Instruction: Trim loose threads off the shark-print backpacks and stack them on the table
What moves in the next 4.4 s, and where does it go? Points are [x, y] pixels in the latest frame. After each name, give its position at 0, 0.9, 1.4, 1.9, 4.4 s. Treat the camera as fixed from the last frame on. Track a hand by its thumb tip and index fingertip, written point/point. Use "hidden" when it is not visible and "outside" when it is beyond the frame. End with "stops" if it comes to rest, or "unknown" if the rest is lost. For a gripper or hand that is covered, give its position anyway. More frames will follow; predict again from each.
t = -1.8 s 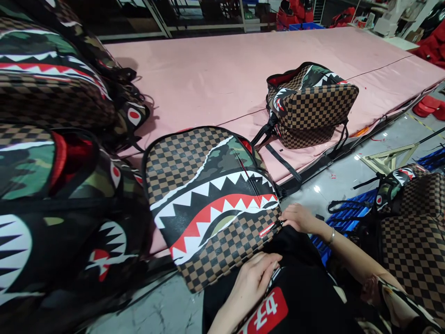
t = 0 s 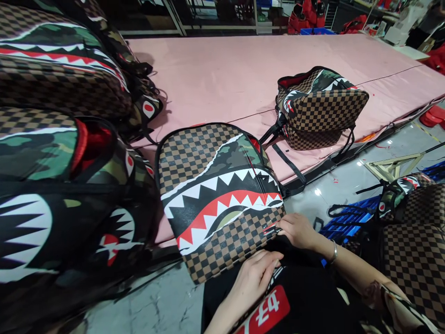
checkered shark-print backpack: [222, 199] [222, 199] [222, 200] [221, 200] [239, 195]
small black thread snips: [273, 230] [291, 215] [291, 214] [287, 216] hidden
left hand: [276, 263]/[284, 259] [276, 261]/[284, 257] [275, 261]/[284, 257] [275, 260]/[284, 258] [236, 251]/[204, 231]
right hand: [278, 232]/[278, 227] [290, 218]/[291, 217] [288, 217]/[290, 216] [287, 219]/[286, 218] [295, 190]/[290, 183]

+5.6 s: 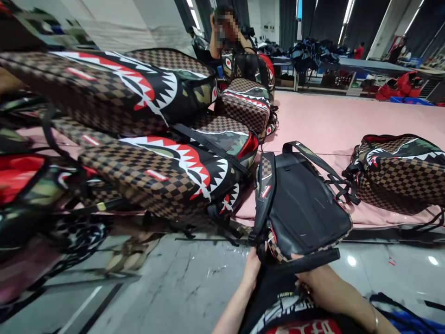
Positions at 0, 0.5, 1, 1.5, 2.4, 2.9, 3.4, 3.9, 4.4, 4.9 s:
small black thread snips: hidden [307, 239] [282, 235] [273, 237] [271, 235] [276, 221] [270, 201] [278, 211] [269, 219] [266, 221]
left hand: [268, 244]/[269, 239] [263, 240]/[261, 234] [261, 236]/[260, 231] [259, 233]/[258, 236] [256, 232]/[256, 234] [232, 232]/[247, 235] unknown
right hand: [309, 285]/[286, 275] [304, 245]/[299, 234] [280, 240]/[280, 234] [273, 242]/[273, 237] [269, 239]/[268, 234] [272, 220]/[271, 221] [269, 208]/[270, 208] [278, 212]/[276, 210] [274, 219]/[271, 217] [271, 221]/[267, 219]

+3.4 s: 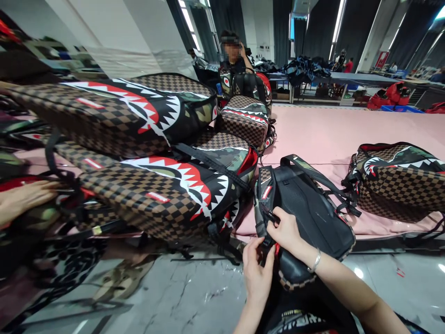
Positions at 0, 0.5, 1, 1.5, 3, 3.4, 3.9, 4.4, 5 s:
small black thread snips: [272, 217] [281, 227] [272, 235] [269, 238] [307, 245] [302, 260] [298, 259] [296, 261] [312, 248]
right hand: [272, 224]/[272, 225] [280, 228]/[279, 225] [277, 236]/[273, 234] [274, 238]/[270, 236] [307, 252]/[305, 245] [302, 265]/[299, 258] [300, 262]/[297, 263] [298, 266]/[293, 260] [298, 264]/[296, 254]

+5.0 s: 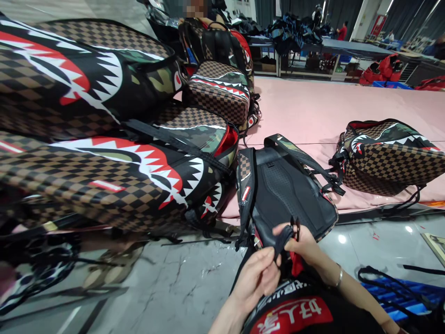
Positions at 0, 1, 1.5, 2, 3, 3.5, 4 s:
checkered shark-print backpack: [285, 195] [285, 195] [285, 195] [280, 195] [271, 196] [283, 213] [285, 214]
small black thread snips: [296, 228] [281, 241] [282, 243] [290, 223] [256, 207] [248, 202] [248, 201]
left hand: [275, 249]/[279, 265] [269, 252]/[271, 249] [267, 256]/[268, 266] unknown
right hand: [280, 245]/[279, 235] [287, 245]/[284, 240] [289, 245]/[285, 244] [291, 223]/[288, 223] [252, 212]/[253, 212] [244, 208]/[245, 209] [242, 202]/[242, 194]

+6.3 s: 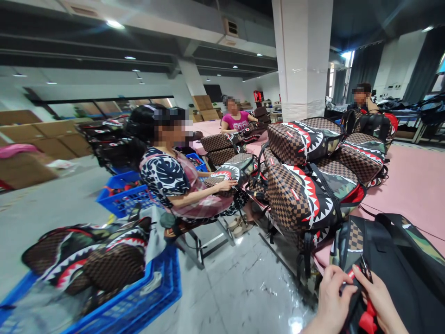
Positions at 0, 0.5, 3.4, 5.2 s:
checkered shark-print backpack: [396, 276] [401, 282] [402, 294] hidden
small black thread snips: [365, 269] [366, 271] outside hidden
left hand: [352, 290]/[355, 283] [347, 282]/[352, 279] [347, 259]/[338, 242] unknown
right hand: [352, 268]/[353, 275] [355, 272]/[354, 276] outside unknown

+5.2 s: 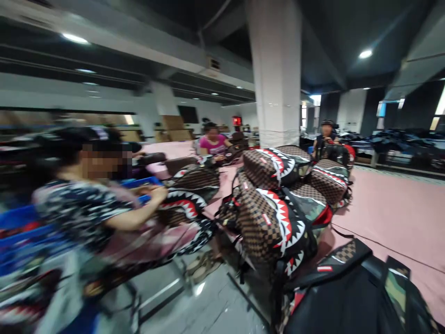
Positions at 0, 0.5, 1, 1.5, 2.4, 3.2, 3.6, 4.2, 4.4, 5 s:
checkered shark-print backpack: hidden hidden [355, 332] [363, 324] [363, 323] [365, 324] [365, 324] [364, 325] [365, 325] [362, 323]

